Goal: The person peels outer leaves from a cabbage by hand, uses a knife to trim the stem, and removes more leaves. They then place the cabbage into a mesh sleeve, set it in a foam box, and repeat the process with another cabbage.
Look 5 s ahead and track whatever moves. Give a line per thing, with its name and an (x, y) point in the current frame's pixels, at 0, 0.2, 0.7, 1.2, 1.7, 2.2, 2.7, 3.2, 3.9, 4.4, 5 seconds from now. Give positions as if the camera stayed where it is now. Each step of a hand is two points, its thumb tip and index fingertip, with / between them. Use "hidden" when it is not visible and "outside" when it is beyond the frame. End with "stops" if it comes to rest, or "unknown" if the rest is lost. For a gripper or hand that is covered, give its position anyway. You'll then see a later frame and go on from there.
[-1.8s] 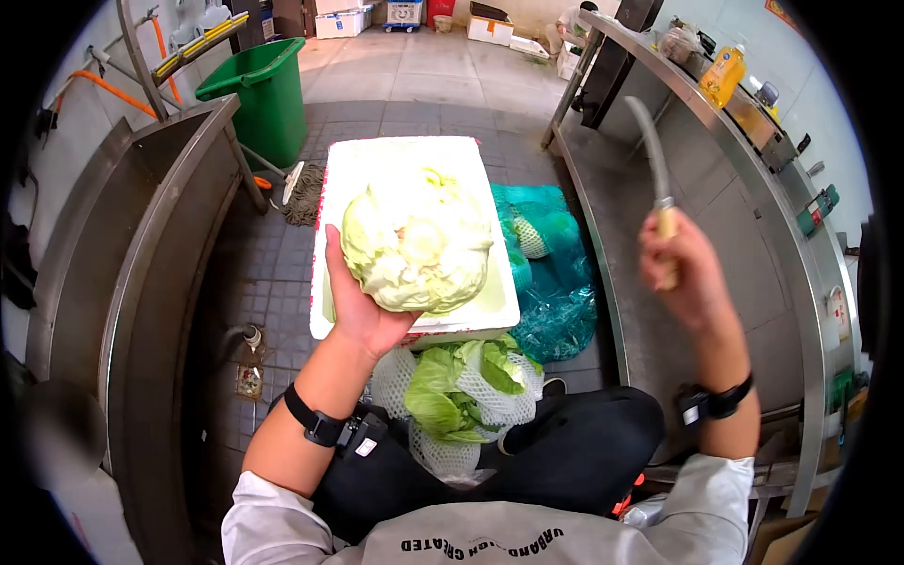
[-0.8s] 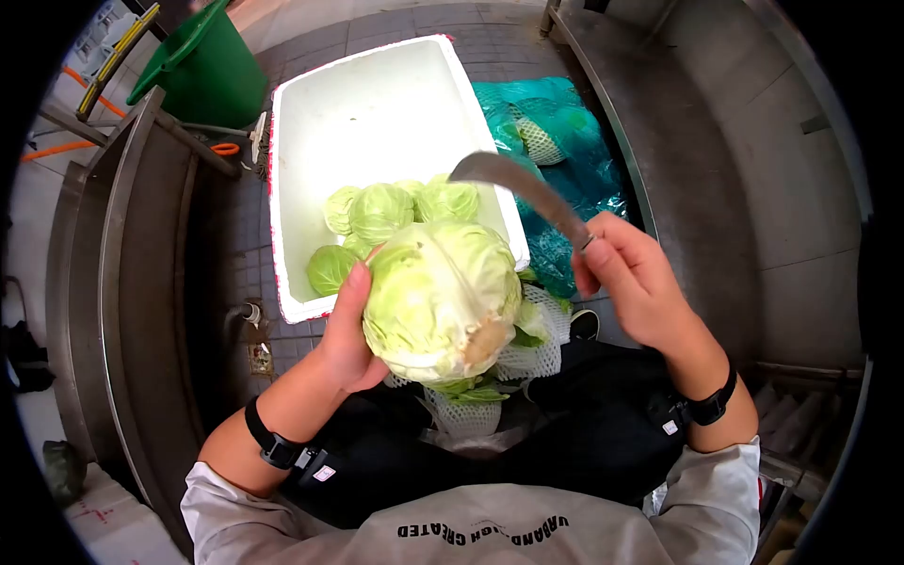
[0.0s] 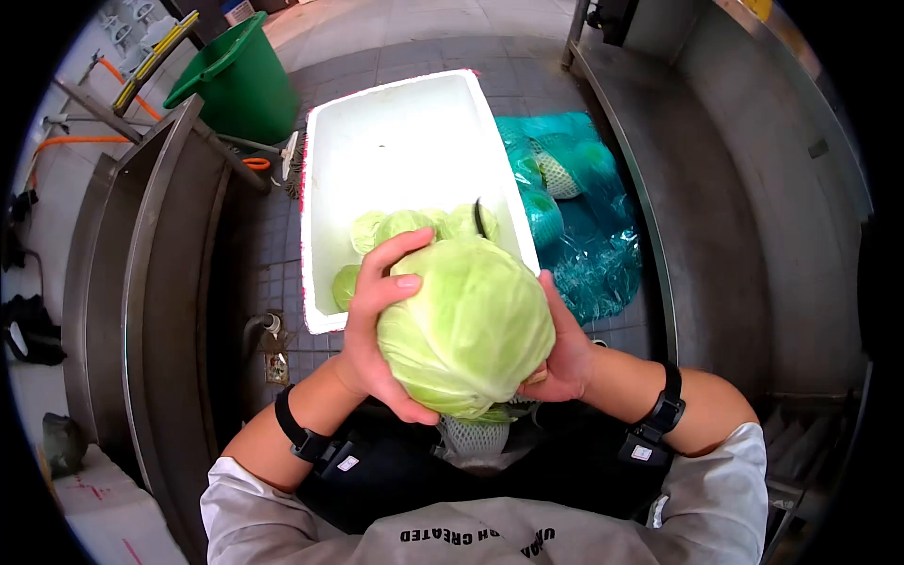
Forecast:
pale green cabbage head: (465, 326) (472, 287) (458, 287) (464, 267) (463, 268) (473, 267) (474, 262) (486, 257) (478, 273) (471, 281) (500, 289)
curved knife with wooden handle: (483, 229) (564, 220) (546, 234) (562, 256) (566, 235) (566, 231) (564, 228) (580, 227) (567, 233) (555, 237) (601, 220)
left hand: (438, 421)/(417, 273) (446, 391)/(405, 237) (463, 364)/(390, 237) (448, 307)/(397, 226) (428, 295)/(397, 278) (429, 268)/(404, 268) (434, 260)/(421, 260) (424, 260)/(404, 259) (398, 234)/(387, 249) (399, 245)/(396, 269) (380, 246)/(414, 262)
right hand: (530, 266)/(457, 313) (555, 302)/(497, 255) (540, 284)/(498, 262) (495, 299)/(507, 232) (475, 311)/(512, 232) (481, 292)/(520, 241) (485, 279)/(517, 238) (500, 274)/(527, 234) (494, 283)/(516, 245) (486, 296)/(514, 246) (550, 323)/(536, 250)

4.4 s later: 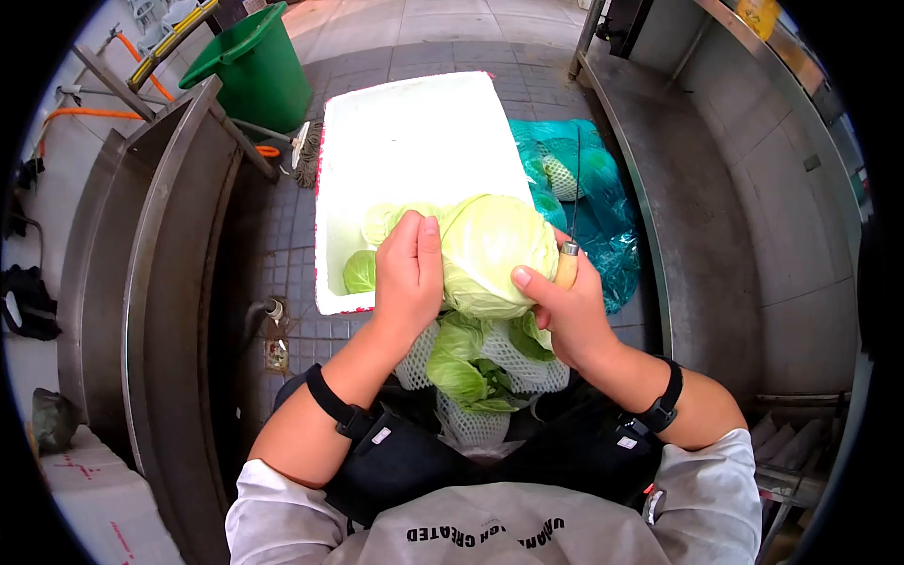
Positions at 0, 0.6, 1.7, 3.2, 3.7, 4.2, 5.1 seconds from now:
pale green cabbage head: (497, 256) (527, 260) (588, 266) (639, 220) (615, 271) (636, 276) (655, 244)
curved knife with wooden handle: (573, 219) (618, 200) (612, 161) hidden (586, 161) (581, 166) (593, 160)
left hand: (432, 219)/(426, 242) (416, 217)/(443, 237) (497, 306)/(486, 208) (508, 309)/(491, 295) (539, 302)/(521, 230) (519, 304)/(518, 238) (533, 378)/(519, 368)
right hand: (514, 267)/(534, 229) (577, 284)/(557, 229) (663, 229)/(588, 213) (651, 225)/(592, 206) (616, 231)/(556, 213) (611, 276)/(588, 222) (644, 230)/(591, 208)

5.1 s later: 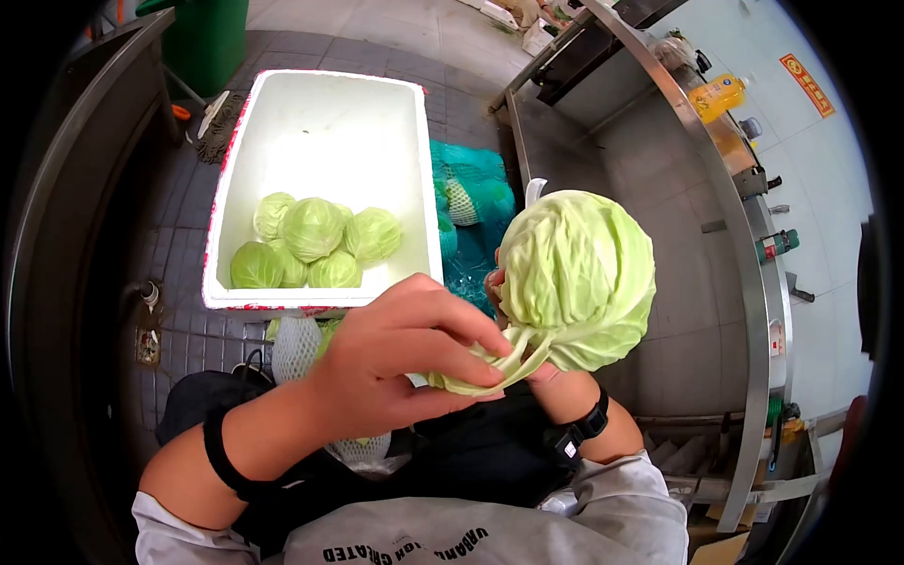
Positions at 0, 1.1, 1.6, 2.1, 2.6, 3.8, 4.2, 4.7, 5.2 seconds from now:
pale green cabbage head: (576, 278) (518, 251) (473, 287) (462, 260) (486, 258) (516, 242) (527, 243) (545, 244) (534, 246)
curved knife with wooden handle: (534, 195) (594, 208) (530, 207) (510, 281) (534, 274) (523, 325) (532, 325) (536, 324) (528, 304)
torn outer cabbage leaf: hidden hidden (432, 248) (413, 279) (472, 344) (460, 326) (461, 314) (434, 298) (446, 316)
left hand: (485, 391)/(482, 382) (454, 338)/(441, 249) (427, 280)/(426, 217) (356, 232)/(358, 223) (430, 372)/(451, 352) (441, 353)/(460, 334) (461, 324)/(445, 311) (435, 290)/(431, 275) (435, 319)/(422, 312)
right hand: (567, 264)/(521, 237) (598, 255)/(527, 235) (553, 256)/(474, 257) (535, 245)/(462, 249) (552, 248)/(490, 249) (580, 251)/(521, 236) (585, 252)/(523, 228) (592, 254)/(533, 223) (591, 257)/(537, 229)

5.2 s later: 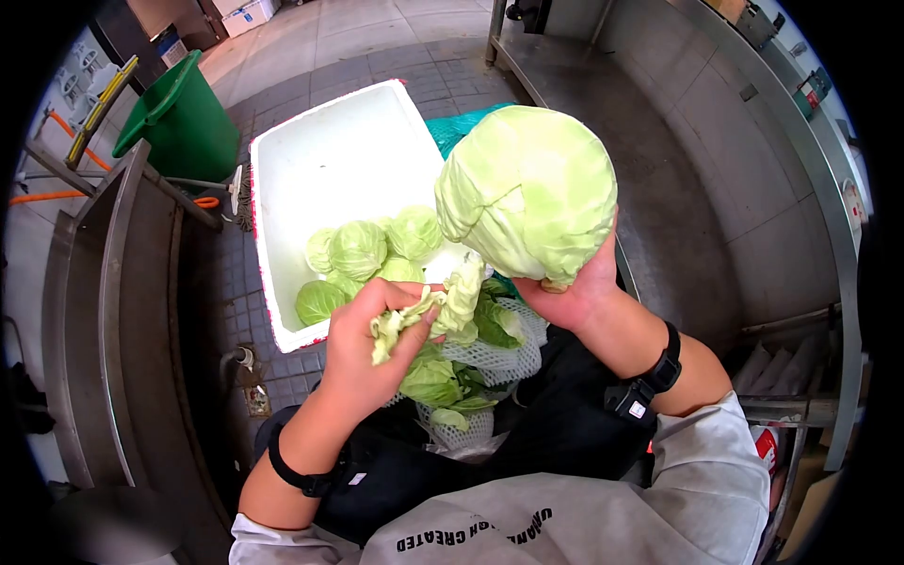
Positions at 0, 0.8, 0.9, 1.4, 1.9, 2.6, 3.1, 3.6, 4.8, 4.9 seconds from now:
pale green cabbage head: (527, 194) (452, 274) (435, 275) (395, 262) (422, 275) (437, 287) (433, 290) (423, 285) (431, 295) (429, 294)
curved knife with wooden handle: (542, 257) (508, 228) (500, 231) (525, 195) (497, 191) (454, 214) (475, 206) (525, 193) (481, 202) (482, 200)
torn outer cabbage leaf: (431, 307) (432, 385) stops
left hand: (429, 310)/(412, 309) (465, 347)/(365, 193) (444, 309)/(379, 209) (311, 248)/(398, 223) (345, 257)/(408, 230) (371, 260)/(423, 247) (362, 271)/(417, 256) (331, 266)/(407, 240) (357, 261)/(415, 250) (359, 257)/(418, 255)
right hand: (597, 179)/(522, 174) (497, 214)/(456, 255) (493, 219)/(453, 262) (484, 262)/(477, 224) (460, 307)/(486, 240) (477, 279)/(477, 244) (476, 254)/(485, 254) (480, 281)/(487, 221) (490, 291)/(497, 260) (489, 287)/(491, 266)

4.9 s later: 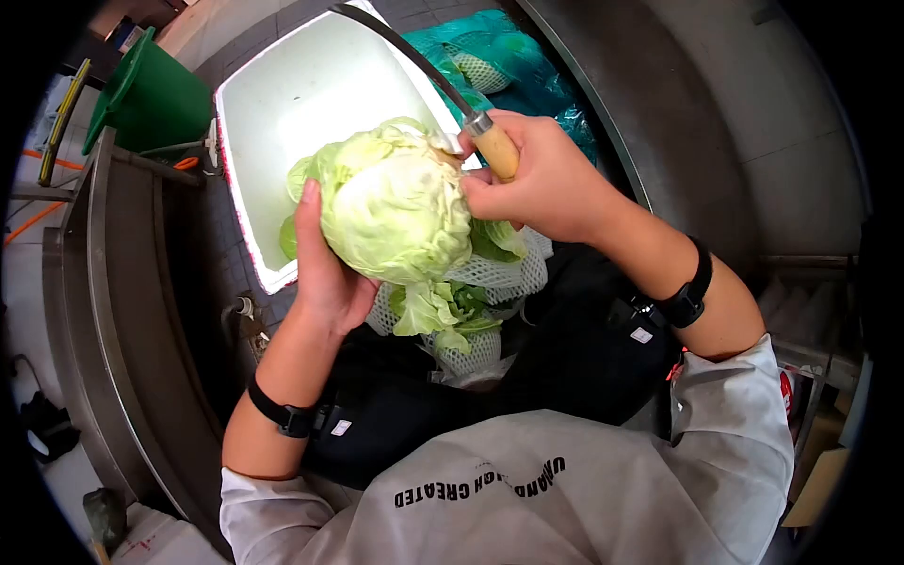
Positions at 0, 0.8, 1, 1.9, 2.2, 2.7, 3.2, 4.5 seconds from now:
pale green cabbage head: (395, 205) (389, 206) (387, 205) (372, 207) (373, 207) (376, 207) (357, 203) (311, 194)
curved knife with wooden handle: (441, 85) (432, 109) (431, 103) (426, 108) (435, 104) (423, 99) (484, 58) (462, 56)
left hand: (304, 174)/(380, 163) (329, 194)/(340, 148) (324, 207)/(339, 142) (281, 175)/(361, 150) (281, 176)/(363, 151) (287, 181)/(384, 161) (262, 181)/(348, 150) (197, 215)/(278, 142)
right hand: (461, 187)/(464, 162) (457, 212)/(455, 188) (456, 206)/(460, 174) (442, 234)/(440, 157) (445, 216)/(447, 163) (441, 193)/(450, 168) (477, 176)/(491, 176) (439, 180)/(446, 142)

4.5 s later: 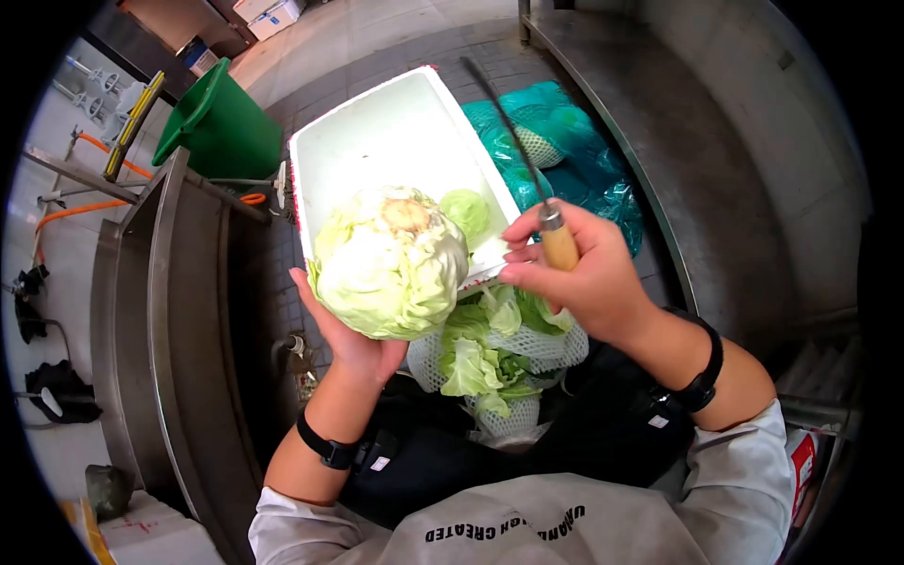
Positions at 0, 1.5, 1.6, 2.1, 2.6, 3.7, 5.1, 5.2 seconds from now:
pale green cabbage head: (388, 263) (428, 284) (428, 283) (434, 278) (425, 275) (422, 277) hidden hidden
curved knife with wooden handle: (525, 162) (489, 205) (492, 205) (518, 203) (499, 197) (470, 261) stops
left hand: (286, 264)/(361, 211) (316, 260)/(422, 221) (317, 262)/(411, 220) (311, 277)/(408, 224) (324, 267)/(408, 221) (320, 268)/(403, 227) unknown
right hand: (502, 270)/(509, 237) (521, 262)/(524, 250) (519, 261)/(518, 259) (509, 242)/(509, 260) (518, 247)/(532, 231) (505, 286)/(522, 279) (501, 285)/(533, 292) (502, 288)/(533, 295)

